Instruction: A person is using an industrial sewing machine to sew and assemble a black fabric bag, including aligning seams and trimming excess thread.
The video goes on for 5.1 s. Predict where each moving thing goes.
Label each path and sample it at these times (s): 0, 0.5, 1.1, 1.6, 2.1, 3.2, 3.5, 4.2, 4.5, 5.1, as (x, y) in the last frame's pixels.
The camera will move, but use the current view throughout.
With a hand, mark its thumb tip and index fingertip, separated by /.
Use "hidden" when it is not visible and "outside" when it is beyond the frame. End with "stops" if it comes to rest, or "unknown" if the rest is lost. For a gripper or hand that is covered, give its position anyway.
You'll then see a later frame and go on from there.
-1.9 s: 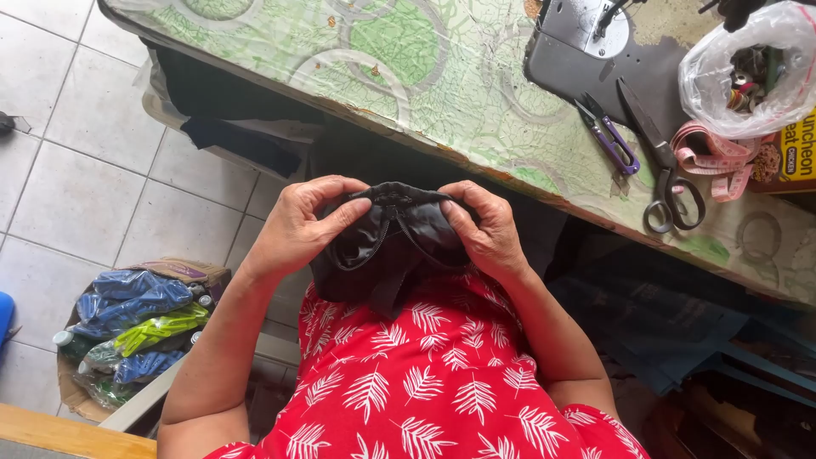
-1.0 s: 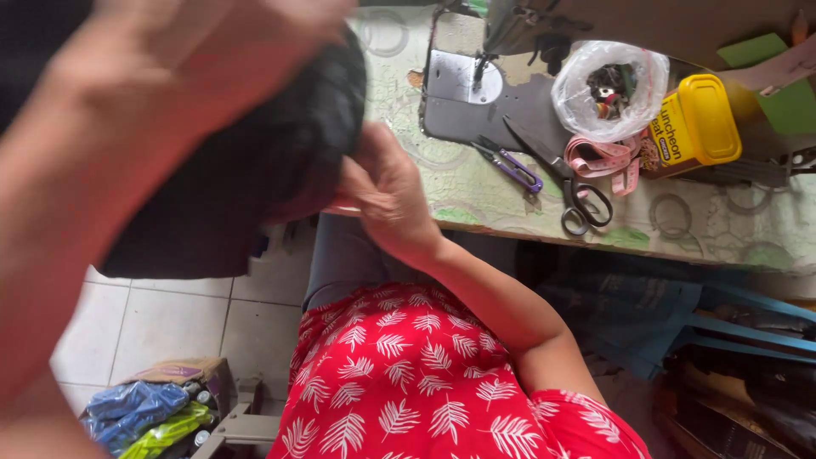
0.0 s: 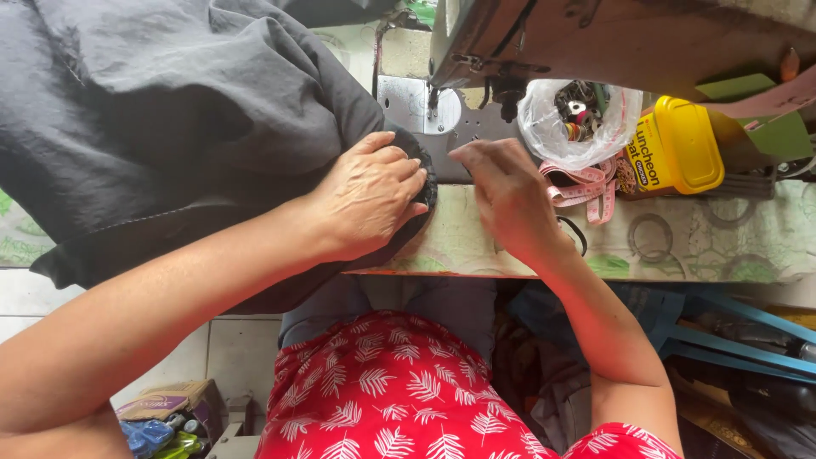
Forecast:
black fabric bag: (191, 134) (202, 139) (203, 107) (209, 90) (220, 66) (237, 83) (236, 104) (246, 98) (245, 98) (239, 98)
left hand: (429, 209)/(419, 178) (413, 190)/(415, 171) (411, 186)/(418, 166) (420, 159)/(421, 145) (422, 140)/(421, 131) (431, 151)/(430, 151) (420, 171)/(424, 154) (424, 145)/(427, 132) (418, 136)/(420, 127) (418, 124)/(418, 107)
right hand: (474, 172)/(453, 156) (448, 184)/(425, 179) (443, 113)/(448, 106) (452, 123)/(445, 118) (463, 134)/(437, 130) (459, 134)/(440, 128) (454, 117)/(442, 121) (443, 128)/(446, 126) (453, 137)/(454, 140) (442, 119)/(438, 110)

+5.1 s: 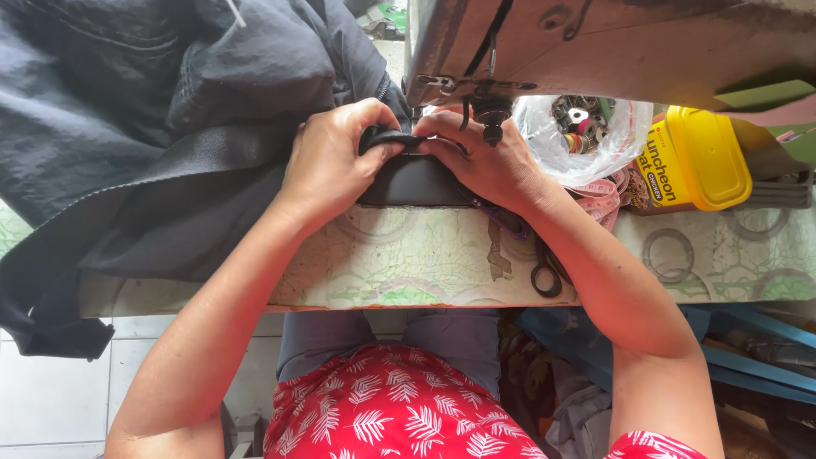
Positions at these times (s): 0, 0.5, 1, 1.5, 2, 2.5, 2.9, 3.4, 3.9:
left hand: (396, 148)/(395, 130) (398, 146)/(397, 138) (404, 162)/(398, 143) (408, 162)/(400, 143) (410, 163)/(405, 169) (406, 182)/(402, 159) (413, 178)/(404, 162) (401, 161)/(398, 165) (402, 165)/(404, 171)
right hand: (423, 141)/(418, 132) (427, 133)/(421, 132) (430, 145)/(423, 142) (429, 140)/(425, 140) (435, 136)/(426, 135) (422, 142)/(420, 148) (419, 149)/(420, 153) (426, 151)/(421, 149) (428, 141)/(424, 141)

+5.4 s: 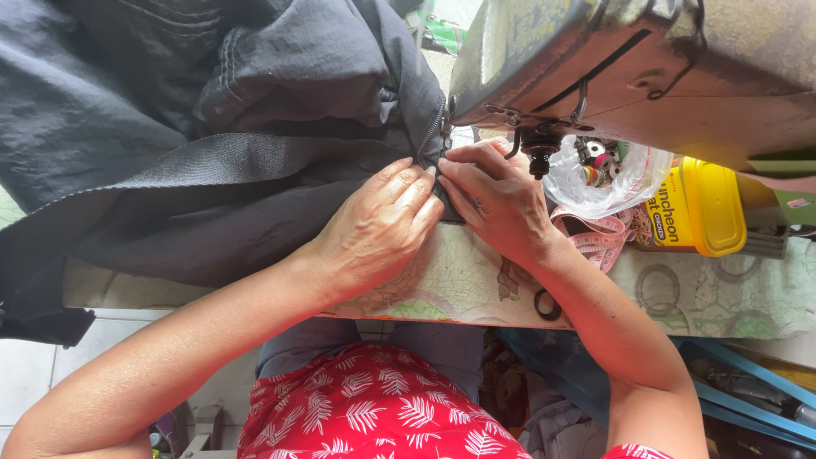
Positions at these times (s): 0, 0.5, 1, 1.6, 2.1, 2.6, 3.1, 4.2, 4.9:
black fabric bag: (219, 138) (220, 137) (220, 139) (212, 145) (216, 143) (217, 140) (211, 112) (222, 113) (223, 108)
left hand: (436, 208)/(439, 195) (433, 226)/(433, 211) (421, 231)/(428, 211) (421, 214)/(425, 202) (424, 207)/(442, 195) (424, 210)/(429, 209) (425, 229)/(426, 202) (428, 226)/(428, 206) (430, 222)/(428, 203)
right hand: (444, 176)/(440, 173) (442, 177)/(441, 170) (444, 179)/(447, 177) (446, 179)/(444, 175) (443, 178)/(445, 169) (441, 179)/(442, 173) (445, 184)/(439, 171) (464, 160)/(453, 153) (474, 175)/(446, 165)

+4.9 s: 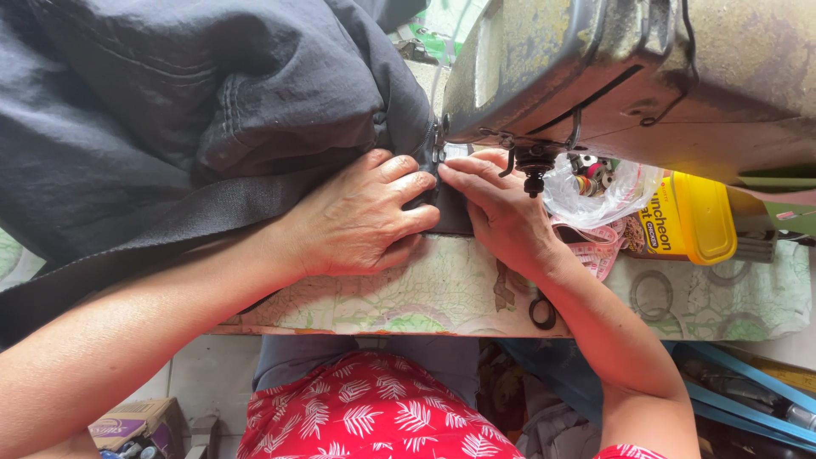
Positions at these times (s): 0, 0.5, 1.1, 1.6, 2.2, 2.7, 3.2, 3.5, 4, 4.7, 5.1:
left hand: (426, 237)/(423, 219) (423, 237)/(423, 217) (423, 235)/(424, 215) (424, 228)/(428, 208) (427, 224)/(428, 204) (428, 218)/(428, 199) (426, 217)/(424, 197) (427, 216)/(423, 195) (428, 212)/(424, 192) (431, 203)/(428, 184) (432, 198)/(431, 177)

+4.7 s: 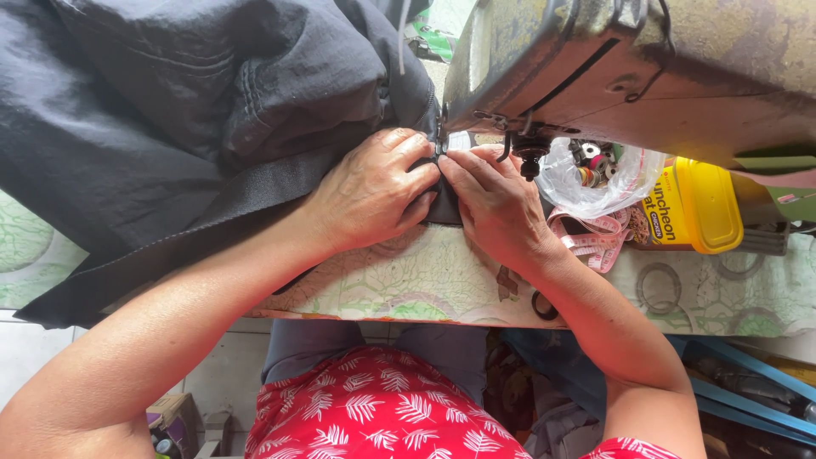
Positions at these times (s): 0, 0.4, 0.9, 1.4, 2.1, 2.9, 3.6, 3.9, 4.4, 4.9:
left hand: (433, 192)/(431, 174) (435, 187)/(433, 167) (437, 196)/(424, 178) (433, 148)/(425, 149) (417, 157)/(413, 143) (416, 163)/(414, 154) (417, 144)/(419, 145) (395, 133)/(401, 142) (429, 199)/(421, 184) (427, 200)/(422, 182)
right hand: (464, 189)/(443, 166) (464, 184)/(444, 164) (467, 183)/(446, 166) (465, 191)/(444, 170) (461, 190)/(441, 165) (461, 189)/(443, 166) (461, 186)/(442, 166) (461, 186)/(441, 165) (473, 179)/(444, 171) (478, 165)/(442, 158)

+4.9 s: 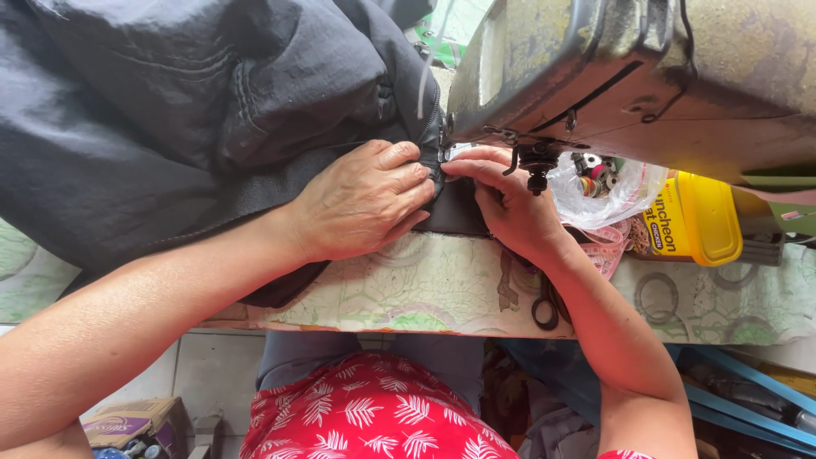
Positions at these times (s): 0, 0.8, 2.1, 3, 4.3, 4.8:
black fabric bag: (219, 128) (221, 133) (221, 132) (182, 141) (198, 121) (210, 112)
left hand: (429, 211)/(424, 192) (430, 210)/(428, 185) (430, 195)/(424, 180) (427, 192)/(414, 184) (403, 176)/(419, 178) (410, 174)/(415, 174)
right hand: (480, 175)/(444, 168) (477, 189)/(443, 178) (466, 197)/(439, 169) outside/(541, 402) outside (469, 207)/(447, 191)

